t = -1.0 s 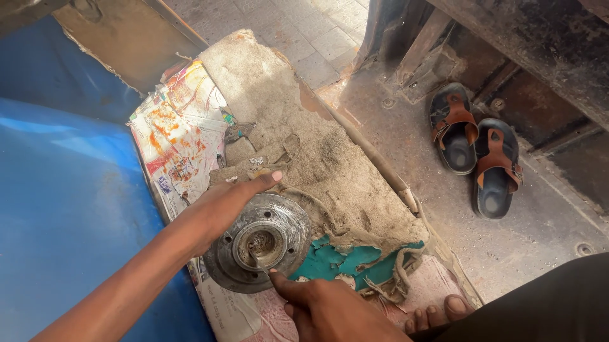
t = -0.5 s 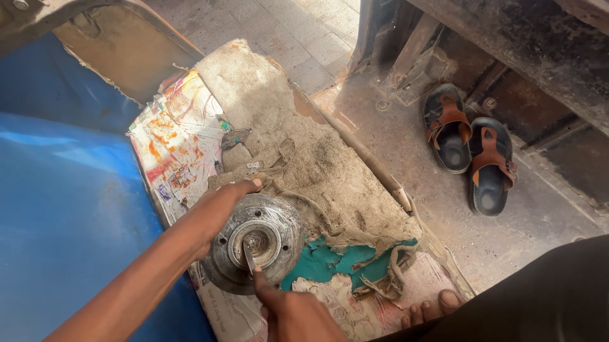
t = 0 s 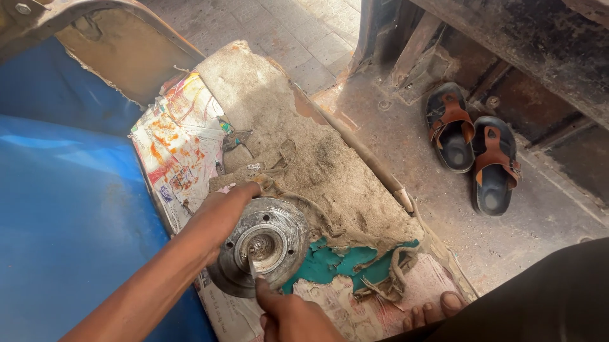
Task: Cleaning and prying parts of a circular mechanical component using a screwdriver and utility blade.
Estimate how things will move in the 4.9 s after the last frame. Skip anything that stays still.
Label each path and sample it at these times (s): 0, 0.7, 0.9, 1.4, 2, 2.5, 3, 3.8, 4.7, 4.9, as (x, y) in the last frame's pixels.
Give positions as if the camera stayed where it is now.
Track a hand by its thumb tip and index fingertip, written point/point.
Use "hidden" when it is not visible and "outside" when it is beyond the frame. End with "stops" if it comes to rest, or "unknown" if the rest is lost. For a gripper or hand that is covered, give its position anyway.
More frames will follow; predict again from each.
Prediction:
utility blade with dark handle: (254, 272) (276, 259) (286, 272) (275, 264) (278, 265) (269, 263) (271, 261) hidden (272, 268) (272, 263)
left hand: (255, 185)/(263, 205) (253, 188)/(262, 204) (255, 187)/(263, 203) (250, 185)/(254, 194) (249, 183)/(250, 190) (253, 179)/(252, 189) (252, 177)/(244, 197) (260, 178)/(248, 197) (250, 182)/(242, 201) (262, 183)/(250, 202)
right hand: (268, 314)/(258, 281) (303, 287)/(282, 262) (290, 295)/(282, 272) (307, 296)/(275, 265) (297, 301)/(275, 260) (297, 308)/(270, 268) (298, 318)/(276, 266) (291, 313)/(265, 287) (283, 291)/(283, 270) (274, 295)/(278, 267)

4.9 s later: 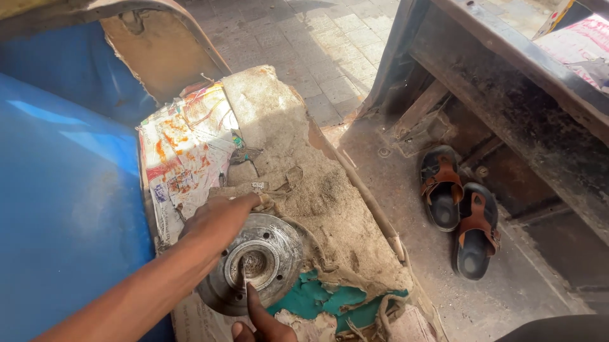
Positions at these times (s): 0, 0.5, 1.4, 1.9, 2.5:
round metal hub with bolt holes: (250, 264) (235, 258) (230, 291) (225, 285) (220, 286)
utility blade with dark handle: (245, 283) (271, 266) (263, 292) (269, 284) (258, 282)
left hand: (256, 199)/(238, 216) (262, 201)/(253, 217) (273, 237)/(257, 240) (267, 231)/(242, 234) (265, 227)/(233, 224)
right hand: (240, 319)/(250, 288) (306, 297)/(273, 251) (280, 330)/(256, 284) (274, 303)/(240, 271) (276, 292)/(241, 270)

